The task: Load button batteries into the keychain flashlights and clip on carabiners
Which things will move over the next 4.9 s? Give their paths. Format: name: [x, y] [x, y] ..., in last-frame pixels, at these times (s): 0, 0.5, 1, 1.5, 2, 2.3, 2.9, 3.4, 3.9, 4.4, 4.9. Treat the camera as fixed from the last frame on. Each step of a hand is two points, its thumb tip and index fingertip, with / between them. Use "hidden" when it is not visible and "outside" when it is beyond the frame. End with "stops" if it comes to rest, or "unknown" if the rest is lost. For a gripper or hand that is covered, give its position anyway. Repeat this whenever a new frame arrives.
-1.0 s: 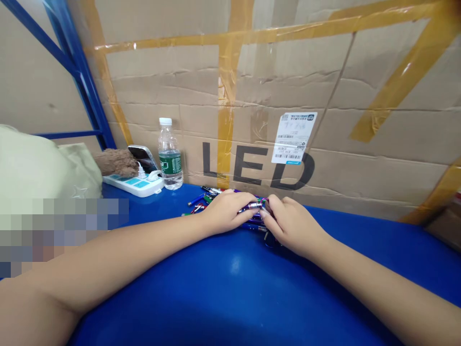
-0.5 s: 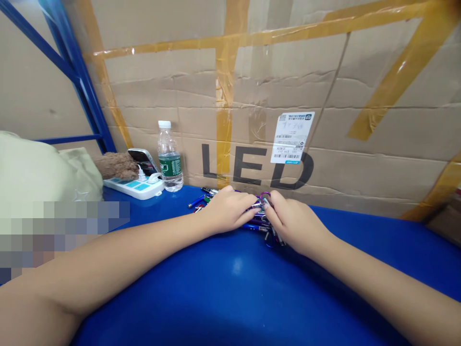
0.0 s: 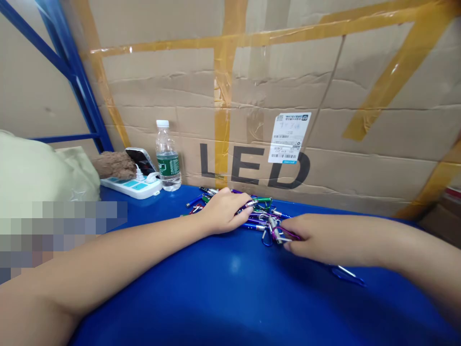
blue-purple keychain flashlight: hidden [258, 213] [254, 221] [238, 252] [236, 243] [239, 248] [220, 226] stops
green flashlight with carabiner: hidden hidden hidden [214, 212] [214, 212] [214, 212] [215, 217] [224, 211] [242, 255] [243, 256] [236, 259]
flashlight end cap: hidden hidden hidden [257, 256] [261, 251] [266, 257] [272, 262] hidden hidden hidden hidden
left hand: [254, 209]/[247, 211] [258, 218]/[254, 212] [260, 220]/[249, 237] [250, 262]/[250, 261] [247, 252]/[248, 248] [234, 241]/[245, 250] [210, 213]/[219, 218] [222, 217]/[223, 212] [242, 261]/[249, 256] [236, 248]/[247, 248] [249, 259]/[252, 252]
right hand: [286, 241]/[295, 250] [260, 207]/[273, 228] [272, 218]/[273, 227] [260, 262]/[268, 274] [265, 255]/[273, 264] [274, 258]/[277, 264] [279, 245]/[276, 250] [269, 251]/[263, 247] [257, 270]/[249, 241] [257, 264]/[250, 247] [252, 275]/[246, 257]

